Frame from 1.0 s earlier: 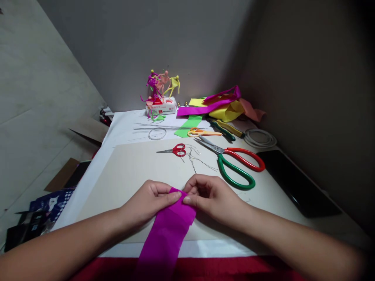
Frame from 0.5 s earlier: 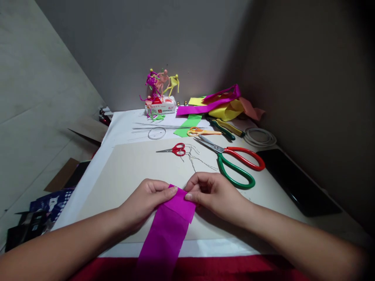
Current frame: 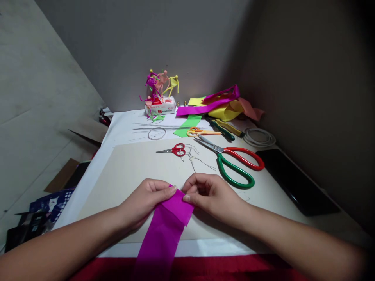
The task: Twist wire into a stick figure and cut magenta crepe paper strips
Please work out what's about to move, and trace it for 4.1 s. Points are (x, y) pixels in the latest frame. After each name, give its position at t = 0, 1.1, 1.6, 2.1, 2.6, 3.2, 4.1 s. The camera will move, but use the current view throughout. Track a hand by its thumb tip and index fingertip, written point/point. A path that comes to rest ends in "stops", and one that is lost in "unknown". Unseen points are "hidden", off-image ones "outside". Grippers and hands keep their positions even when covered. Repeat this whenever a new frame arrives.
long magenta crepe paper strip: (163, 236) (167, 241) (164, 241) (159, 249) (155, 257) (153, 255) (157, 246)
small red-handled scissors: (173, 150) (173, 150) (173, 150) (173, 150) (170, 153) (171, 141) (178, 209)
left hand: (178, 190)/(177, 202) (182, 192)/(181, 204) (181, 191)/(184, 202) (180, 194)/(182, 206) (176, 195)/(177, 206) (174, 195)/(176, 206) (172, 184)/(176, 185)
right hand: (181, 198)/(184, 194) (180, 195)/(184, 194) (183, 198)/(187, 193) (182, 199)/(188, 193) (180, 150)/(178, 150) (174, 145)/(174, 143) (185, 204)/(176, 192)

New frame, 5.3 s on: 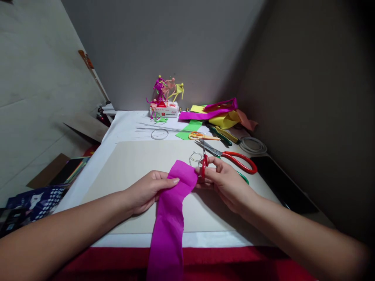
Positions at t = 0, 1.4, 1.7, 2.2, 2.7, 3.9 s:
long magenta crepe paper strip: (169, 219) (160, 233) (160, 233) stops
small red-handled scissors: (204, 165) (206, 228) (206, 225) (207, 226) (210, 226) (202, 225)
left hand: (180, 182)/(186, 187) (180, 191)/(179, 199) (180, 192)/(179, 201) (180, 193)/(178, 203) (181, 205)/(184, 205) (182, 208)/(182, 209)
right hand: (198, 169)/(204, 163) (204, 244)/(224, 255) (207, 240)/(228, 252) (209, 243)/(230, 251) (210, 245)/(231, 251) (203, 247)/(223, 247)

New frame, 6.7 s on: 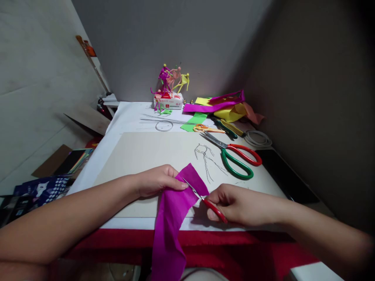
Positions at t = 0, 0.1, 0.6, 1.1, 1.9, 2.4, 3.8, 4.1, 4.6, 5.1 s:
long magenta crepe paper strip: (169, 221) (169, 221) (169, 220) (169, 225) (171, 222) (176, 210) (176, 172) stops
small red-handled scissors: (206, 202) (207, 202) (204, 199) (211, 204) (207, 189) (211, 179) (201, 155) (203, 164) (185, 178) (187, 172)
left hand: (189, 190)/(188, 194) (189, 190)/(189, 194) (189, 190)/(189, 194) (187, 192)/(185, 195) (190, 186)/(195, 170) (189, 164)/(193, 162) (181, 135)/(181, 137) (180, 131)/(178, 134) (182, 135)/(180, 137) (187, 140)/(188, 139)
right hand: (208, 218)/(227, 218) (207, 218)/(226, 219) (205, 215)/(224, 214) (204, 216)/(222, 210) (205, 200)/(219, 210) (204, 189)/(223, 194) (209, 163)/(214, 168) (209, 174)/(214, 173) (203, 180)/(199, 184) (198, 168)/(194, 170)

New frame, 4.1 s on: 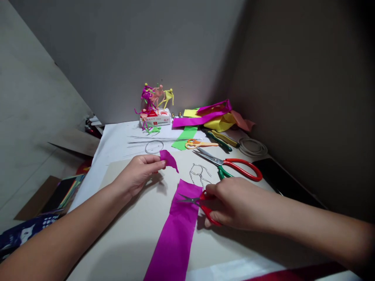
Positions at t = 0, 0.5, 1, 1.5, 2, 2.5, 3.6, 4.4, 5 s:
small red-handled scissors: (200, 202) (182, 220) stops
small magenta crepe paper piece: (169, 160) (173, 163) (177, 171) (189, 191) (187, 193) (188, 200) (188, 206) (179, 179) (180, 174)
twisted wire stick figure: (200, 174) (200, 174) (200, 174) (200, 174) (200, 174) (200, 174) (200, 174) (201, 184) (188, 199)
left hand: (169, 163)/(167, 165) (171, 173)/(169, 174) (176, 182)/(178, 177) (190, 198)/(192, 203) (186, 193)/(188, 188) (186, 196)/(186, 215) (190, 207)/(189, 224) (181, 183)/(183, 188) (183, 179)/(189, 179)
right hand: (209, 211)/(214, 206) (204, 215)/(201, 221) (195, 208)/(191, 210) (197, 195)/(200, 191) (206, 191)/(198, 199) (208, 193)/(198, 204) (194, 198)/(194, 197) (201, 169)/(201, 171) (197, 184)/(201, 187)

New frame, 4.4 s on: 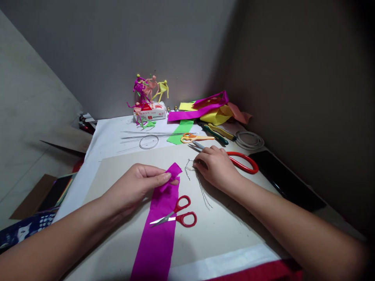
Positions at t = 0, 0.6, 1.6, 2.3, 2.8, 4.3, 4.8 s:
small magenta crepe paper piece: (172, 173) (173, 167) (179, 173) (181, 174) (181, 174) (182, 175) (174, 172)
twisted wire stick figure: (197, 178) (181, 192) (175, 198) (173, 197) (173, 198) (174, 198) (201, 187)
left hand: (174, 177)/(177, 182) (175, 172)/(182, 173) (181, 179)/(189, 186) (180, 181)/(187, 188) (180, 182)/(189, 187) (180, 183)/(189, 186) (174, 176)/(179, 170)
right hand: (196, 163)/(197, 165) (190, 177)/(194, 180) (186, 181)/(191, 186) (186, 183)/(191, 189) (185, 183)/(191, 189) (185, 184)/(191, 191) (202, 167)/(201, 169)

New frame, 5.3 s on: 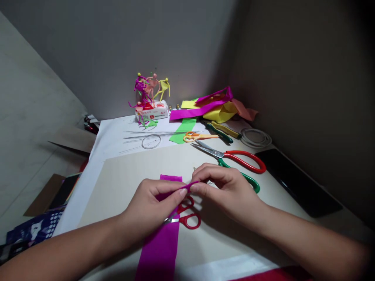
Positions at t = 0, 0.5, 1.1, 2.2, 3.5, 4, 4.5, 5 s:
small magenta crepe paper piece: (187, 187) (185, 190) (186, 190) (181, 185) (186, 201) (187, 199) (189, 207) (186, 202)
left hand: (188, 192)/(195, 189) (187, 192)/(191, 197) (185, 192)/(187, 203) (186, 189)/(190, 191) (188, 198)/(198, 210) (192, 200)/(196, 214) (191, 204)/(194, 222) (186, 202)/(185, 220)
right hand: (190, 187)/(192, 192) (190, 184)/(190, 187) (190, 184)/(191, 189) (189, 186)/(188, 190) (186, 194)/(188, 196) (186, 192)/(188, 191) (186, 193)/(188, 192) (187, 196)/(189, 196)

